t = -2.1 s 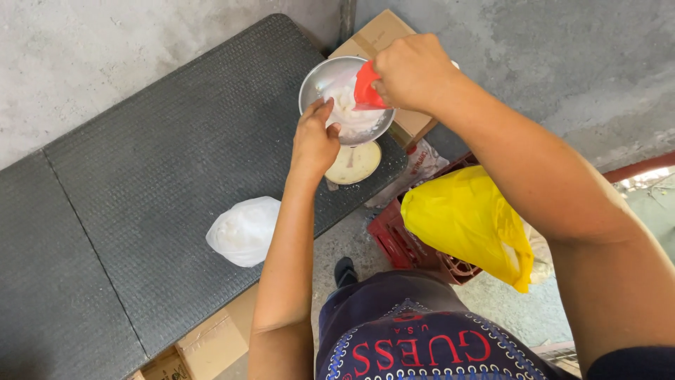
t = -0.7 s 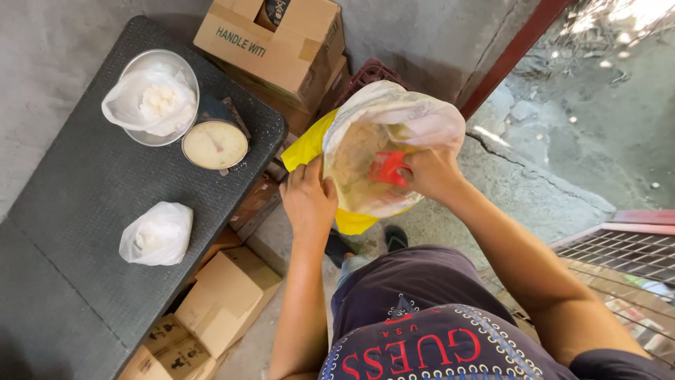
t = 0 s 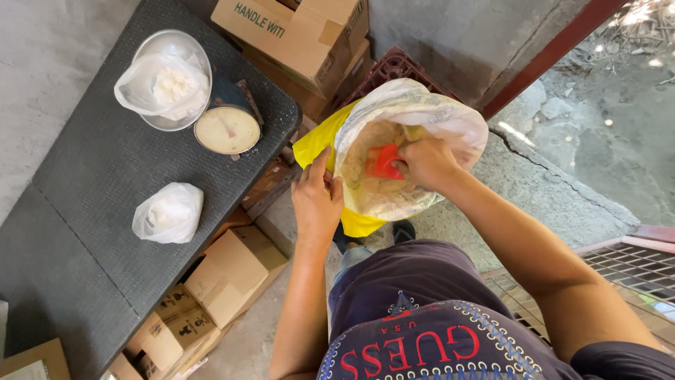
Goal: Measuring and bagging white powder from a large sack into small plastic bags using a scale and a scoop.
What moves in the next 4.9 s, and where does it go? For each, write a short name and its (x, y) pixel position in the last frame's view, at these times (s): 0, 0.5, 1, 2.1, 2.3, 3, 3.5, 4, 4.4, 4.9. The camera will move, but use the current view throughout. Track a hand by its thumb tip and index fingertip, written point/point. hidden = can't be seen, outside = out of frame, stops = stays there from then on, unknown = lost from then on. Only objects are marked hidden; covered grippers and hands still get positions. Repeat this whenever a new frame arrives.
red plastic scoop: (384, 163) (378, 173) (374, 166) (373, 173) (397, 179) (238, 107) (112, 75) (165, 84) (338, 108) (380, 172)
yellow sack with white liner: (395, 153) (397, 153) (395, 152) (394, 153) (391, 154) (366, 152) stops
small plastic bag of white powder: (163, 85) (163, 85) (163, 85) (163, 85) (163, 85) (163, 85) (151, 76) (160, 78) stops
left hand: (337, 180)/(328, 150) (336, 176)/(327, 145) (338, 175)/(330, 145) (331, 178)/(321, 151) (333, 176)/(321, 150) (165, 145)/(135, 125) (146, 108)/(121, 86) (136, 128)/(111, 107) (253, 176)/(233, 146) (314, 197)/(298, 168)
right hand: (396, 165)/(409, 163) (387, 179)/(400, 179) (384, 175)/(395, 172) (384, 177)/(392, 171) (418, 184)/(429, 173) (254, 103)/(263, 85) (127, 77)/(133, 62) (164, 86)/(177, 71) (348, 127)/(358, 123) (394, 173)/(393, 160)

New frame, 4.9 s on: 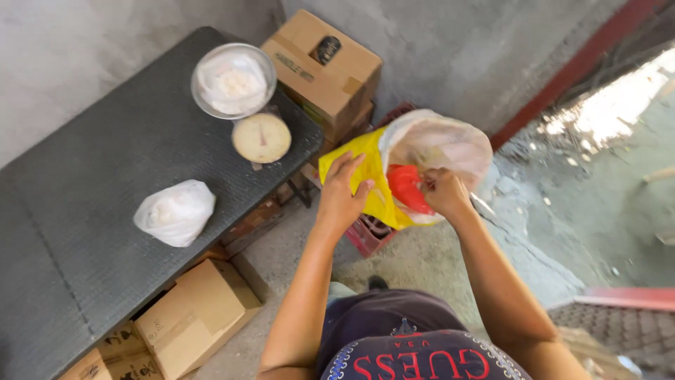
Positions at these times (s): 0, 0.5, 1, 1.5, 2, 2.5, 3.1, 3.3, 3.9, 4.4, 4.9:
red plastic scoop: (408, 187) hidden hidden hidden hidden (384, 158) stops
small plastic bag of white powder: (233, 82) (233, 82) (227, 94) (177, 39) (231, 69) (223, 84) (238, 95) (239, 90) (235, 82) (238, 92) (236, 98)
left hand: (370, 182)/(362, 155) (243, 139)/(229, 106) (183, 92)/(181, 86) (128, 21)/(127, 23) (202, 69)/(156, 34) (253, 104)/(252, 101) (243, 81)/(235, 87) (246, 85)/(237, 83) (237, 81)/(244, 89) (235, 87)/(241, 86) (233, 87)/(234, 92)
right hand: (424, 186)/(422, 176) (285, 115)/(279, 97) (250, 70)/(240, 69) outside (206, 50)/(207, 43) (188, 54)/(178, 33) (245, 72)/(246, 72) (242, 78)/(247, 88) (233, 70)/(220, 41) (227, 61)/(222, 69) (225, 90)/(230, 80)

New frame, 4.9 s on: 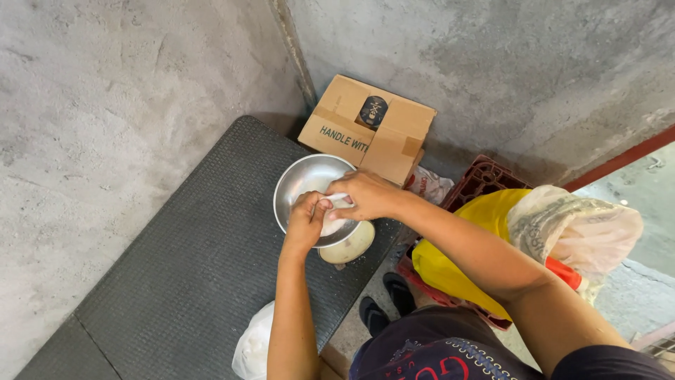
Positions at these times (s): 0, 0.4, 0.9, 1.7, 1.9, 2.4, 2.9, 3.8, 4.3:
small plastic bag of white powder: (334, 213) (331, 209) (331, 208) (326, 181) (323, 180) (315, 190) (330, 195) (314, 190) (319, 196)
left hand: (328, 202)/(328, 205) (317, 195)/(317, 192) (308, 194)/(306, 190) (308, 182)/(313, 178) (309, 183)/(312, 182) (309, 178)/(314, 184) (313, 184)/(313, 180) (292, 212)/(275, 193) (305, 208)/(302, 202)
right hand: (333, 217)/(330, 199) (341, 206)/(332, 213) (320, 176)/(311, 180) (317, 196)/(314, 184) (314, 190)/(314, 183) (318, 183)/(318, 178) (313, 177)/(316, 176) (347, 164)/(343, 155) (338, 186)/(333, 179)

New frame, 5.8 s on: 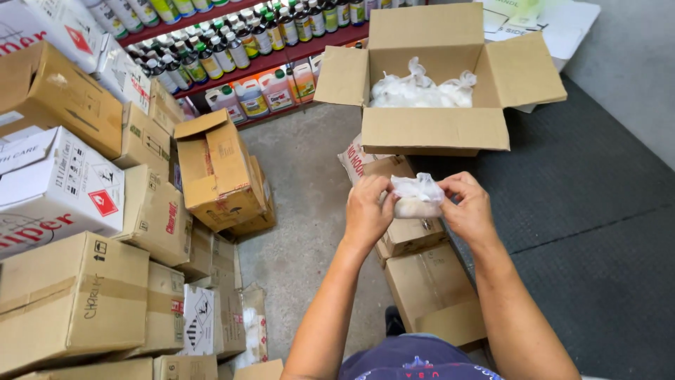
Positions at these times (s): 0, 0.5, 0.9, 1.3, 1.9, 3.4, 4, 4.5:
small plastic bag of white powder: (417, 197) (408, 150) (400, 115) (387, 102) (366, 110) hidden hidden hidden
left hand: (396, 193)/(389, 189) (391, 145)/(386, 139) (379, 111)/(377, 102) (365, 92)/(367, 88) (353, 113)/(353, 96) (562, 241)/(581, 232) (588, 282)/(609, 284) (543, 316)/(558, 302)
right hand: (435, 192)/(436, 185) (426, 150)/(424, 141) (417, 117)/(414, 110) (406, 101)/(404, 94) (383, 112)/(383, 104) (557, 252)/(576, 245) (597, 350)/(620, 347) (563, 350)/(598, 343)

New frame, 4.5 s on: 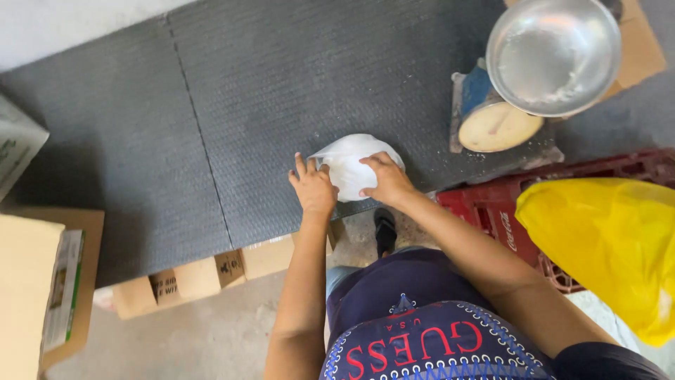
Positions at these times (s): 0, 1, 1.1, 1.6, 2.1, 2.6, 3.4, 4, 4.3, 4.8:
small empty plastic bag: hidden (383, 138) (382, 138) (410, 163) (420, 191) (493, 229) (565, 243) (619, 220) (628, 153) (569, 100)
left hand: (335, 188)/(324, 168) (352, 150)/(354, 136) (383, 150)/(371, 127) (381, 164)/(385, 159) (397, 196)/(397, 195) (462, 231)/(469, 234) (539, 253)/(537, 252) (598, 244)/(612, 234) (602, 172)/(627, 138) (541, 117)/(572, 76)
right hand: (363, 193)/(361, 161) (403, 113)/(401, 111) (406, 122)/(406, 118) (466, 154)/(471, 147) (447, 193)/(444, 188) (569, 233)/(568, 227) (664, 257)/(640, 256) outside outside (616, 129)/(642, 60)

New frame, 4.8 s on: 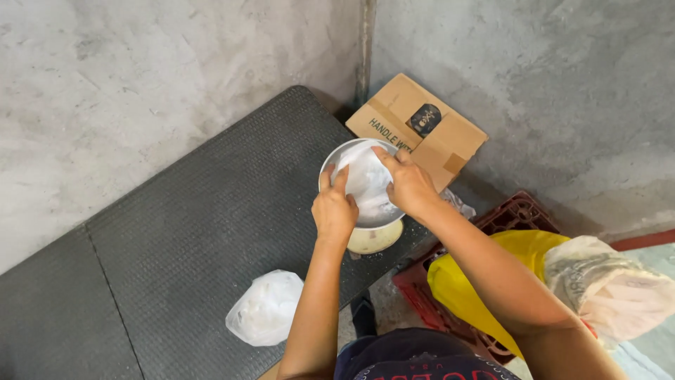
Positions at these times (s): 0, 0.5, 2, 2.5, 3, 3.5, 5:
red plastic scoop: (477, 288) (477, 288) (477, 288) (477, 288) (477, 288) (477, 288) (538, 297)
yellow sack with white liner: (548, 290) (548, 290) (481, 254) (497, 261) (469, 267) (444, 257) (528, 271)
left hand: (347, 198)/(346, 169) (358, 197)/(349, 168) (453, 289)/(439, 267) (467, 293)/(459, 274) (459, 297)/(440, 278) (435, 299)/(423, 284) (556, 300)/(543, 280)
right hand: (393, 188)/(375, 148) (371, 192)/(364, 167) (594, 251)/(596, 243) (660, 245)/(634, 248) (554, 224)/(546, 231) (528, 221)/(525, 214) (559, 301)/(557, 291)

